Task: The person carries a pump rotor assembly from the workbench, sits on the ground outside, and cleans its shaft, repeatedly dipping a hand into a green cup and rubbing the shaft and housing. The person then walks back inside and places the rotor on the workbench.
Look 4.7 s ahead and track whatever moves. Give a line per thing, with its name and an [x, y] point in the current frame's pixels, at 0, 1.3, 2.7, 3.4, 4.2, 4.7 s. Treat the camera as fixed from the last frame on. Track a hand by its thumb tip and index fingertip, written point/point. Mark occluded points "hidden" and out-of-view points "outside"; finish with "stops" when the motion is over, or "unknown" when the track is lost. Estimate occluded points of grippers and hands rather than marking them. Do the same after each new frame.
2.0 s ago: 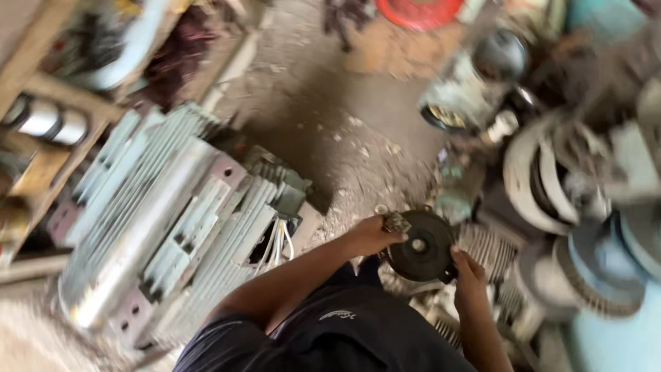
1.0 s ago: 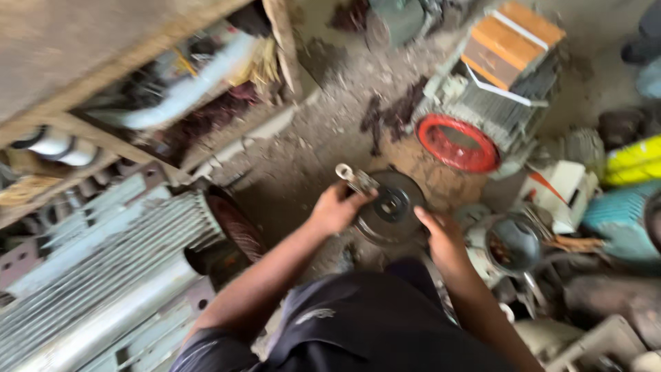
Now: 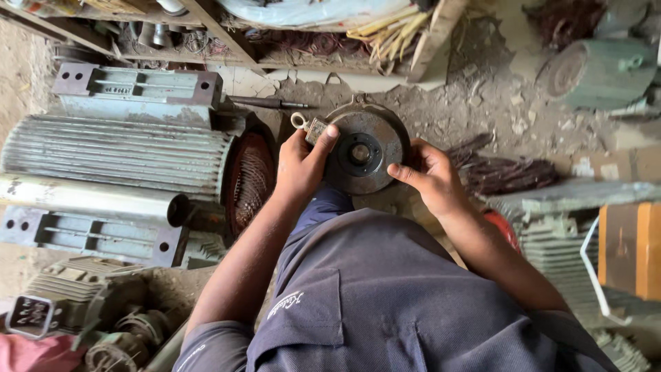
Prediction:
round black pump end cover: [362, 149] outside outside outside outside outside
small metal block with eye ring: [311, 128] outside outside outside outside outside
left hand: [332, 130]/[329, 134] [264, 21]/[263, 24] outside outside outside outside
right hand: [394, 169]/[397, 157] [317, 15]/[312, 17] outside outside [354, 86]/[360, 83] [356, 73]/[363, 74]

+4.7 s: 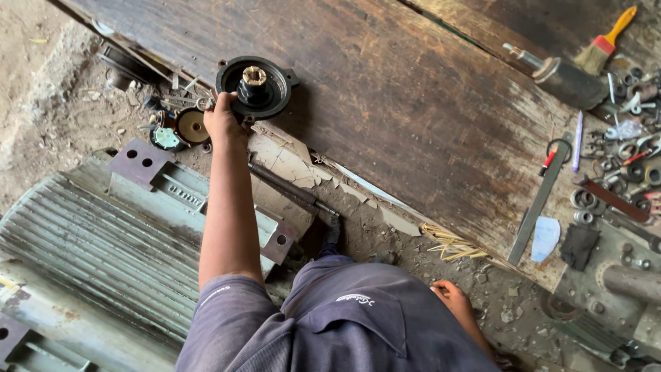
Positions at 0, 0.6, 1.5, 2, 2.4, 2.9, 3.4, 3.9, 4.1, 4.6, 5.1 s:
round black pump end cover: [254, 88] [226, 69] [235, 63] [233, 60] [233, 60] [233, 60] [233, 60] hidden hidden hidden hidden
small metal block with eye ring: [207, 104] [183, 90] [189, 90] [198, 96] [198, 96] [198, 96] [198, 96] hidden hidden hidden hidden
cylindrical rotor with steel shaft: [570, 84] [570, 84] [570, 84] [570, 84] [570, 84] [563, 78] [442, 137] [411, 173] [410, 176] [413, 170] [415, 170]
left hand: [229, 90]/[228, 93] [210, 76]/[206, 79] [201, 60]/[218, 84] [350, 233]/[343, 205] [408, 238]/[400, 210] [384, 256]/[372, 232] [375, 210]/[363, 193] [369, 222]/[365, 226] [369, 221]/[362, 229] [365, 221]/[353, 230] [366, 222]/[353, 230]
right hand: [429, 284]/[431, 280] [419, 269]/[422, 265] [397, 242]/[400, 240] [438, 216]/[446, 204] [558, 81]/[596, 43] [542, 103]/[562, 69] [453, 152]/[438, 129] [423, 179]/[398, 162] [429, 187]/[399, 156] [425, 190]/[410, 172] [424, 189]/[405, 168]

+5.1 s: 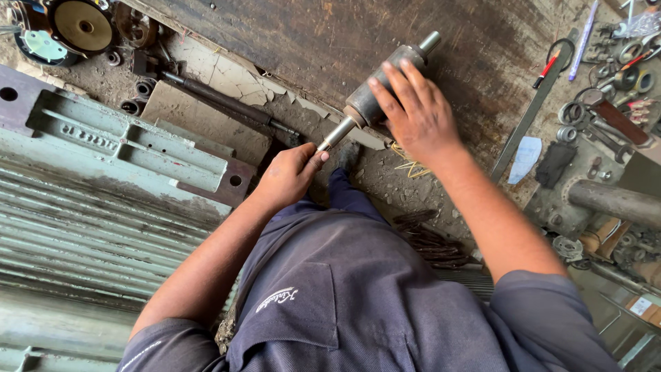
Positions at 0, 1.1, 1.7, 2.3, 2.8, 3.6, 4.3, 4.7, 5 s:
cylindrical rotor with steel shaft: [385, 86] [392, 96] [393, 95] [389, 86] [387, 81] [378, 72] stops
left hand: [327, 155]/[312, 164] [335, 168]/[318, 175] [337, 167]/[321, 176] [330, 157]/[314, 165] [328, 151]/[312, 160] [316, 139]/[305, 151] [318, 143]/[307, 153] [324, 150]/[309, 157] [325, 149]/[310, 156]
right hand: [394, 109]/[373, 83] [391, 129]/[409, 66] [398, 126]/[414, 66] [379, 125]/[391, 66] [374, 126]/[387, 70] [381, 103]/[396, 48] [344, 149]/[349, 107] [364, 134]/[359, 118] [364, 130]/[353, 111]

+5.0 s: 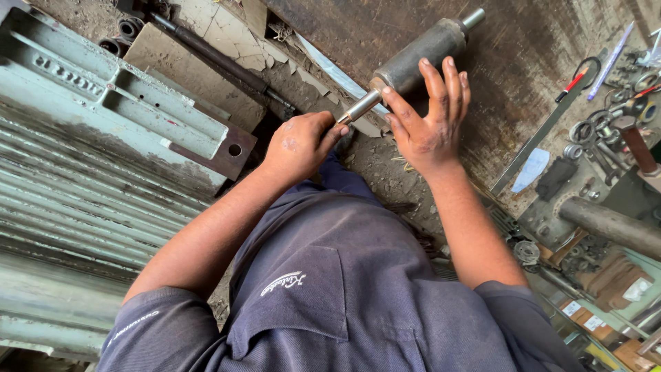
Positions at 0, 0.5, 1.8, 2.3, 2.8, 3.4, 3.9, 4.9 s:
cylindrical rotor with steel shaft: [420, 59] [424, 65] [412, 37] [397, 21] [396, 24] [432, 43] [420, 47] outside
left hand: [347, 129]/[327, 134] [352, 133]/[335, 139] [330, 98]/[317, 110] [320, 87]/[312, 97] [314, 87]/[312, 96] [353, 103]/[349, 116] [341, 103]/[333, 113] outside
right hand: [387, 115]/[384, 93] [389, 108]/[379, 84] [509, 64]/[471, 55] outside outside outside outside/[460, 6] outside

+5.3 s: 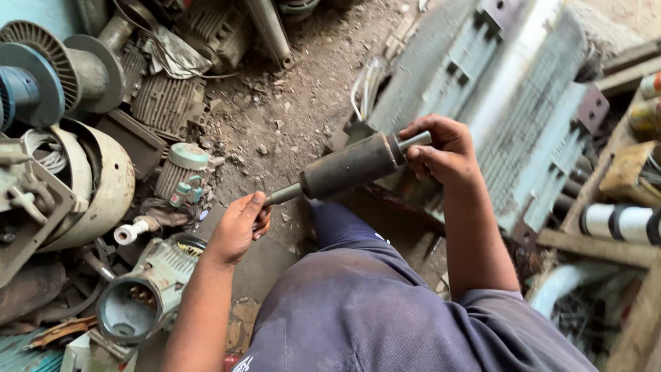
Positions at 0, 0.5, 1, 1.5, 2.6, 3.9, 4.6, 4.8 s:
cylindrical rotor with steel shaft: [351, 166] [356, 16] outside outside outside outside outside outside
left hand: [258, 194]/[260, 216] [268, 19]/[263, 45] outside outside outside outside outside outside
right hand: [414, 150]/[409, 135] [408, 9]/[399, 11] outside outside outside outside outside outside

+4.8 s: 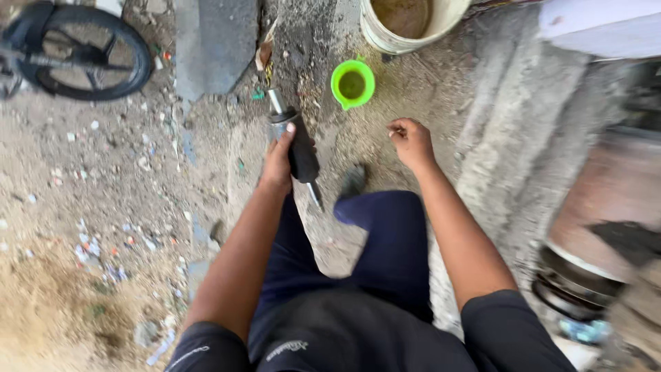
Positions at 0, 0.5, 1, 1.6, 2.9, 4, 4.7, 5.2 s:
cylindrical rotor with steel shaft: [295, 146] [305, 84] [321, 81] [311, 69] [310, 67] [310, 67] [303, 65] [304, 72]
left hand: [287, 117]/[306, 123] [285, 48]/[315, 64] [302, 52]/[329, 59] [289, 47]/[321, 44] [298, 41]/[319, 52] [289, 38]/[316, 35] [282, 40]/[309, 45] [293, 49]/[311, 56]
right hand: [384, 123]/[382, 116] [338, 86]/[338, 82] [324, 74]/[316, 65] [294, 93]/[304, 50] [338, 70]/[333, 75] [279, 37]/[301, 7] [325, 77]/[343, 60] [336, 83]/[339, 82]

